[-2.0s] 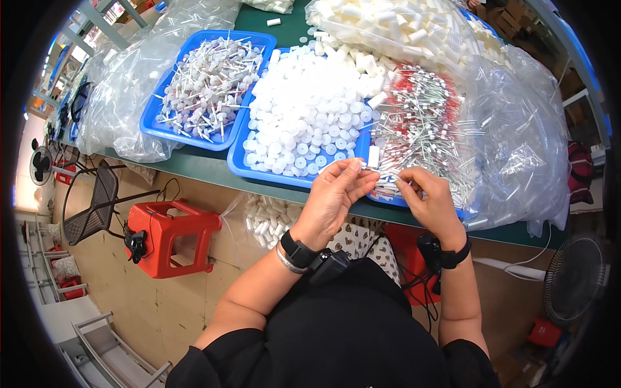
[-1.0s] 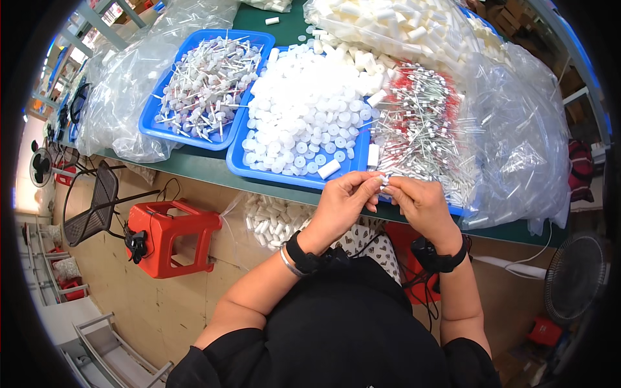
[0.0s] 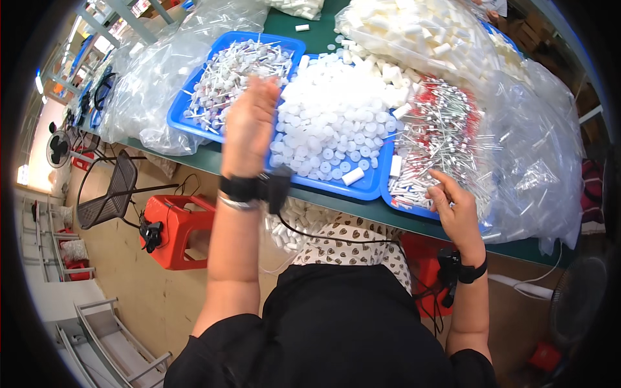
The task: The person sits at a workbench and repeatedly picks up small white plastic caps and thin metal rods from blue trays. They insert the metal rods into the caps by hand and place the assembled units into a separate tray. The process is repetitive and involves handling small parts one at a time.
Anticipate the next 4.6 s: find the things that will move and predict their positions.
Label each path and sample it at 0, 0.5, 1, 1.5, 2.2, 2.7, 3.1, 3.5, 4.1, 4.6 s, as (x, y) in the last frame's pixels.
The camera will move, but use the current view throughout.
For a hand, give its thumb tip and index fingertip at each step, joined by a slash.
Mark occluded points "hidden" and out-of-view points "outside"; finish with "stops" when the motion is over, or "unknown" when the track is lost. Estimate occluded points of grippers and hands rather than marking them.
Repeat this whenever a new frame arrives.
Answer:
round white plastic cap: hidden hidden hidden (380, 164) (393, 180) (397, 182) (403, 187) (404, 188) (390, 177) (380, 176)
thin metal rod: hidden hidden hidden hidden (421, 183) (419, 189) (409, 191) (409, 191) (405, 190) (397, 186)
left hand: (252, 79)/(271, 81) (358, 170)/(363, 160) (370, 162)/(370, 155) (379, 165)/(378, 160) (386, 177)/(393, 172) (391, 179)/(397, 174) (397, 185)/(405, 183) (396, 188)/(407, 187) (383, 173)/(394, 179) (372, 170)/(382, 179)
right hand: (430, 191)/(431, 174) (430, 183)/(431, 183) (428, 185)/(431, 180) (423, 192)/(425, 187) (427, 189)/(430, 181) (428, 194)/(428, 187) (414, 195)/(415, 190) (413, 192)/(412, 191) (423, 182)/(415, 183) (410, 190)/(414, 189)

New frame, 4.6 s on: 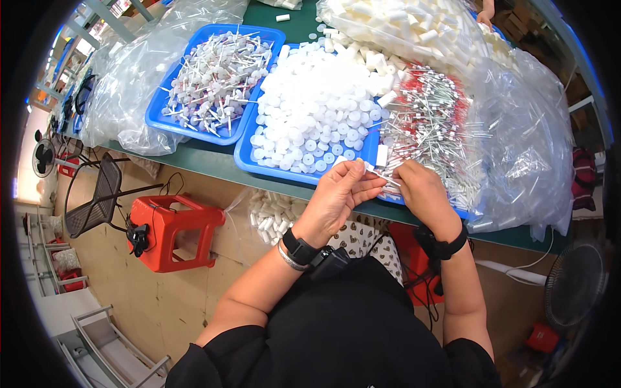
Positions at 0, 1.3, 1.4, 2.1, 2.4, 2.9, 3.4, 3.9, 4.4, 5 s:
round white plastic cap: (367, 167) (388, 173) (391, 176) hidden hidden hidden hidden hidden hidden hidden
round white plastic cap: hidden hidden hidden hidden hidden (338, 147) (379, 174) (388, 177) stops
thin metal rod: hidden hidden hidden hidden hidden hidden (426, 175) (406, 186) (404, 187) (409, 180)
left hand: (358, 161)/(368, 169) (384, 172)/(389, 169) (385, 175)/(390, 171) (316, 128)/(317, 119) (331, 163)/(340, 153) (337, 149)/(336, 142) (373, 165)/(384, 170) (378, 165)/(393, 170) (386, 171)/(395, 168) (386, 172)/(395, 170)
right hand: (398, 180)/(402, 179) (403, 183)/(400, 178) (402, 184)/(395, 179) (442, 181)/(441, 173) (435, 195)/(434, 189) (434, 188)/(436, 186) (426, 179)/(426, 174) (417, 193)/(413, 185) (417, 193)/(413, 186) (419, 191)/(416, 179)

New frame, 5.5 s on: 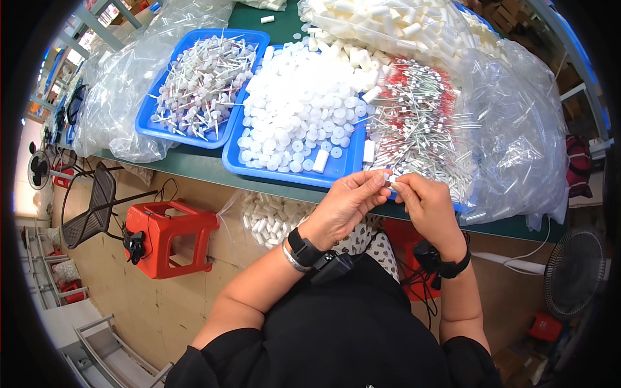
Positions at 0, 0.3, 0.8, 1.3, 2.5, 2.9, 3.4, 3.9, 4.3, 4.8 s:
round white plastic cap: (386, 177) (386, 177) (360, 158) (358, 158) hidden hidden hidden hidden hidden hidden
thin metal rod: (393, 179) (391, 179) (374, 166) (374, 165) hidden hidden hidden hidden hidden hidden
round white plastic cap: hidden hidden hidden hidden hidden hidden hidden (351, 161) (363, 166) (365, 167)
thin metal rod: hidden hidden hidden hidden hidden hidden hidden (394, 180) (387, 185) (383, 189)
left hand: (379, 176)/(390, 173) (378, 175)/(390, 176) (352, 153)/(361, 153) (351, 156)/(359, 153) (215, 64)/(232, 61) (311, 157)/(318, 149) (310, 149)/(313, 143) (346, 157)/(355, 154) (349, 159)/(370, 164) (355, 161)/(369, 165)
right hand: (398, 189)/(399, 188) (395, 185)/(396, 184) (399, 179)/(399, 174) (404, 179)/(405, 174) (435, 163)/(430, 158) (419, 174)/(416, 169) (410, 169)/(416, 166) (397, 184)/(399, 175) (394, 188)/(399, 186) (394, 193)/(399, 190)

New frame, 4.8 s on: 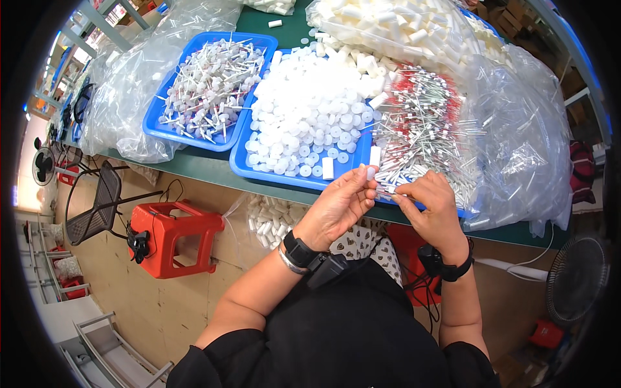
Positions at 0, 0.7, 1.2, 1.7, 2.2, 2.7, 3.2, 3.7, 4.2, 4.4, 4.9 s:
round white plastic cap: (371, 173) (379, 178) (382, 181) (368, 168) (367, 165) (369, 168) (377, 175) hidden hidden hidden hidden
thin metal rod: (388, 194) (392, 188) (388, 184) (378, 179) (380, 177) (381, 179) (384, 184) hidden hidden hidden hidden
left hand: (361, 166)/(375, 171) (373, 177)/(384, 179) (373, 178)/(384, 183) (361, 166)/(369, 168) (360, 165)/(367, 167) (362, 167)/(370, 169) (367, 173)/(374, 167) (299, 125)/(302, 114) (312, 168)/(317, 161) (313, 165)/(318, 159) (346, 149)/(349, 146)
right hand: (399, 198)/(404, 195) (402, 192)/(406, 190) (396, 191)/(396, 187) (411, 186)/(412, 184) (409, 190)/(410, 185) (408, 189)/(411, 185) (396, 180)/(386, 187) (433, 193)/(435, 191) (431, 188)/(432, 185) (435, 180)/(435, 177) (422, 180)/(420, 172)

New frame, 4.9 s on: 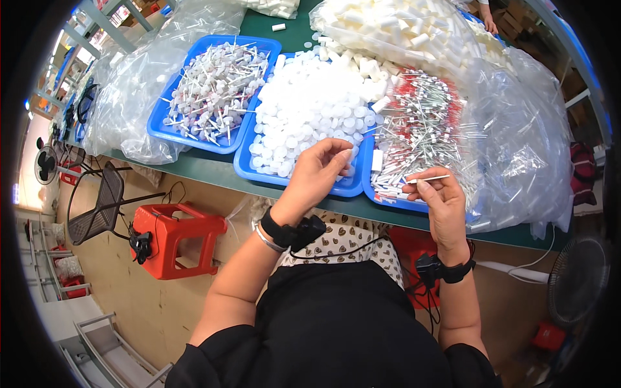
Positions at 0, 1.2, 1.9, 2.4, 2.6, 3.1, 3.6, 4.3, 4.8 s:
round white plastic cap: (349, 155) (387, 185) (389, 184) (367, 170) (367, 169) (373, 171) (386, 182) (384, 183) hidden
thin metal rod: (428, 179) (410, 197) (394, 189) (380, 181) (380, 179) (387, 181) (394, 190) (389, 191) hidden
left hand: (349, 152)/(351, 149) (378, 181)/(387, 179) (378, 181)/(390, 179) (361, 168)/(371, 166) (360, 167)/(370, 165) (366, 169)/(375, 165) (380, 183)/(388, 176) (377, 187)/(384, 177) (252, 83)/(260, 79)
right hand: (423, 182)/(421, 175) (404, 195)/(404, 192) (399, 197)/(392, 195) (416, 191)/(418, 186) (418, 187)/(420, 183) (408, 193)/(412, 189) (400, 178)/(395, 182) (397, 188)/(394, 192) (423, 186)/(420, 178)

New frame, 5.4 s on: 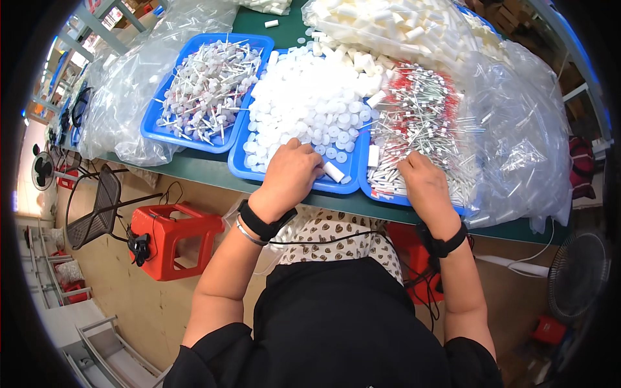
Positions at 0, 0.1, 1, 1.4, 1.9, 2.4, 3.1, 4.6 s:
round white plastic cap: hidden hidden (381, 178) (380, 181) (377, 177) (386, 184) (364, 167) (377, 167)
thin metal rod: hidden hidden (421, 180) (419, 179) (416, 183) (393, 187) (376, 176) (386, 175)
left hand: (318, 171)/(319, 165) (321, 171)/(322, 166) (370, 171)/(382, 169) (368, 174)/(381, 174) (369, 173)/(377, 170) (378, 184)/(386, 180) (355, 164)/(366, 161) (369, 170)/(375, 158)
right hand: (411, 174)/(404, 168) (414, 175)/(408, 168) (415, 182)/(411, 176) (414, 182)/(410, 174) (410, 187)/(408, 180) (399, 194)/(401, 189) (418, 181)/(419, 175) (398, 180)/(390, 183)

